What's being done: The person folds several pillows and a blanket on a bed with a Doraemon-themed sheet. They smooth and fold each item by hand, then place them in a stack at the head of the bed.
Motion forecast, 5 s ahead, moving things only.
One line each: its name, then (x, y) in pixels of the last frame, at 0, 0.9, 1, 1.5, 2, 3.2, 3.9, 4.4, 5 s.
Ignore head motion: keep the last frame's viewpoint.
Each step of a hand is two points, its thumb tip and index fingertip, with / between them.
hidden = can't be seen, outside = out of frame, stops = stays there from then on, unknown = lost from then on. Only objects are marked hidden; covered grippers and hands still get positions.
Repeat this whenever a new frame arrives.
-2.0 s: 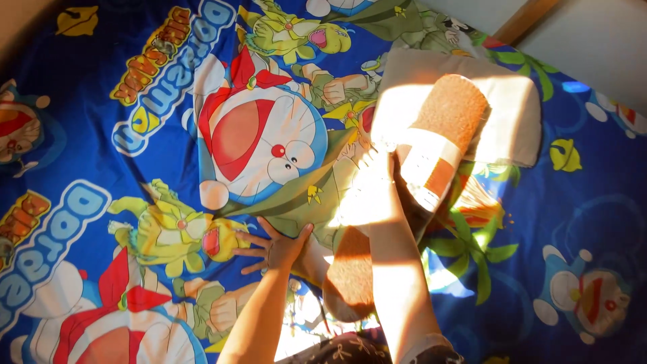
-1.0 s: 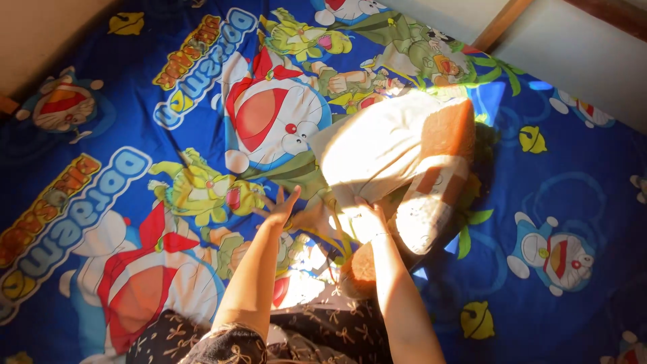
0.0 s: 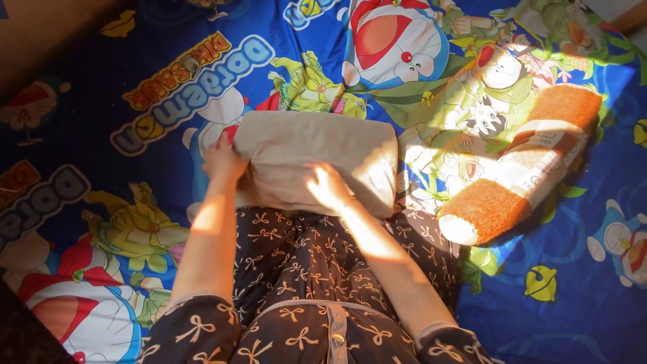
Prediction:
flat beige pillow: (316, 162) (310, 160) (308, 161) (308, 161) (306, 158) (300, 157) (303, 158) (308, 154) (313, 160)
left hand: (248, 161)/(226, 136) (285, 156)/(277, 134) (297, 158)/(294, 136) (276, 147)/(268, 129) (271, 148)/(261, 131) (276, 153)/(265, 135) (277, 152)/(266, 135) (274, 157)/(258, 136) (278, 160)/(265, 137)
right hand: (305, 178)/(307, 165) (306, 169)/(301, 147) (319, 170)/(315, 148) (356, 146)/(372, 134) (379, 135)/(376, 134) (374, 145)/(389, 122) (391, 135)/(391, 134) (284, 133)/(282, 106) (321, 123)/(319, 121)

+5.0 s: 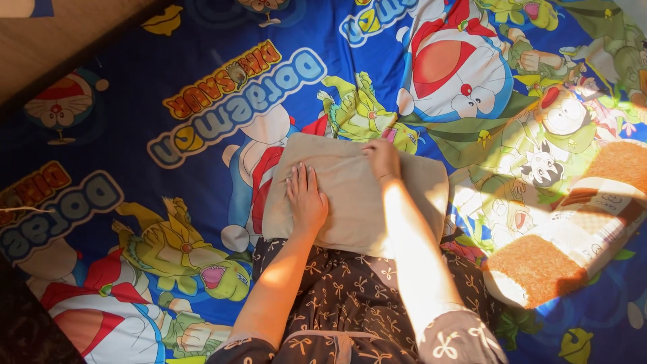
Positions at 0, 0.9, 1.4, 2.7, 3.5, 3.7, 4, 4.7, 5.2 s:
flat beige pillow: (356, 195) (344, 199) (348, 203) (343, 200) (342, 194) (340, 190) (337, 188) (341, 196) (340, 196)
left hand: (320, 193)/(310, 168) (353, 165)/(352, 160) (252, 162)/(248, 156) (307, 187)/(296, 168) (310, 184)/(301, 166) (355, 220)/(358, 204) (355, 217)/(356, 214) (272, 174)/(264, 158) (290, 184)/(286, 170)
right hand: (368, 152)/(366, 150) (386, 190)/(394, 170) (383, 189)/(395, 169) (361, 202)/(376, 177) (440, 187)/(468, 171) (382, 191)/(392, 161) (370, 204)/(377, 179) (321, 213)/(330, 188) (406, 191)/(404, 190)

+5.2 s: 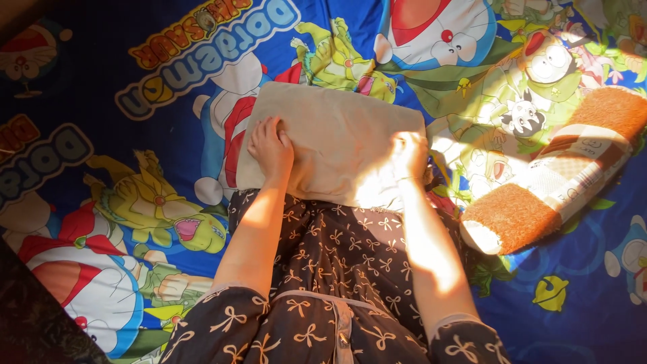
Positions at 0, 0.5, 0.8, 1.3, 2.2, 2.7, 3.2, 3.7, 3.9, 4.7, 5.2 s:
left hand: (281, 133)/(277, 118) (329, 138)/(328, 120) (341, 144)/(340, 128) (342, 141)/(336, 121) (342, 146)/(332, 120) (351, 125)/(344, 99) (240, 107)/(215, 95) (310, 142)/(295, 118) (300, 148)/(283, 126) (301, 147)/(285, 124) unknown
right hand: (398, 141)/(397, 140) (404, 150)/(417, 131) (408, 147)/(407, 147) (455, 142)/(474, 142) (474, 132)/(481, 131) (351, 144)/(359, 119) (436, 141)/(452, 144) (344, 145)/(350, 125) (342, 143)/(346, 137) (345, 135)/(353, 113) (342, 125)/(342, 124)

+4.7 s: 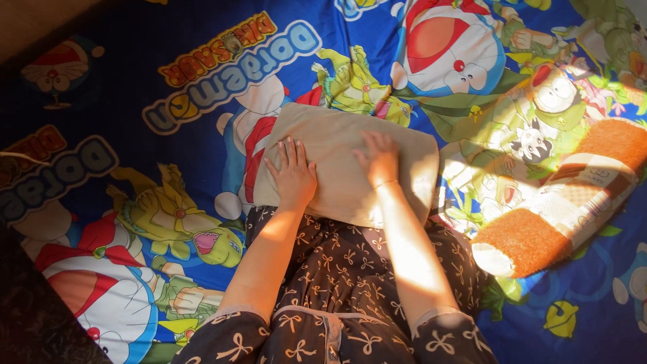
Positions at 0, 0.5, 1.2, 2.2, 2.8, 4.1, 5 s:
flat beige pillow: (347, 166) (349, 170) (345, 167) (343, 168) (347, 169) (329, 158) (343, 82)
right hand: (355, 153)/(363, 133) (352, 144)/(352, 143) (356, 162)/(369, 137) (470, 160)/(473, 170) (355, 165)/(358, 163) (446, 178)/(455, 171) (419, 143)/(430, 122)

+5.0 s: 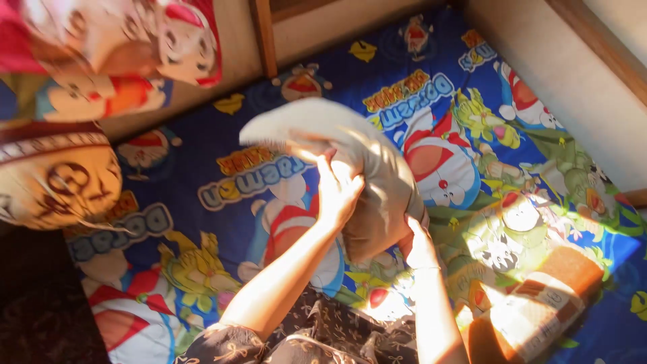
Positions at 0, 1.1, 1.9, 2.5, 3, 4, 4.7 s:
flat beige pillow: (349, 167) outside hidden hidden hidden outside outside
brown furry bolster pillow: (541, 308) (541, 308) (541, 308) (546, 299) (491, 247) outside outside
left hand: (358, 177)/(331, 147) outside (361, 140)/(355, 107) (452, 279)/(452, 262) (444, 227)/(428, 215) outside outside
right hand: (409, 213)/(419, 198) (270, 90)/(272, 82) (438, 192)/(437, 180) (479, 304)/(520, 316) (453, 238)/(446, 230) (268, 153)/(288, 106) (292, 149)/(317, 116)

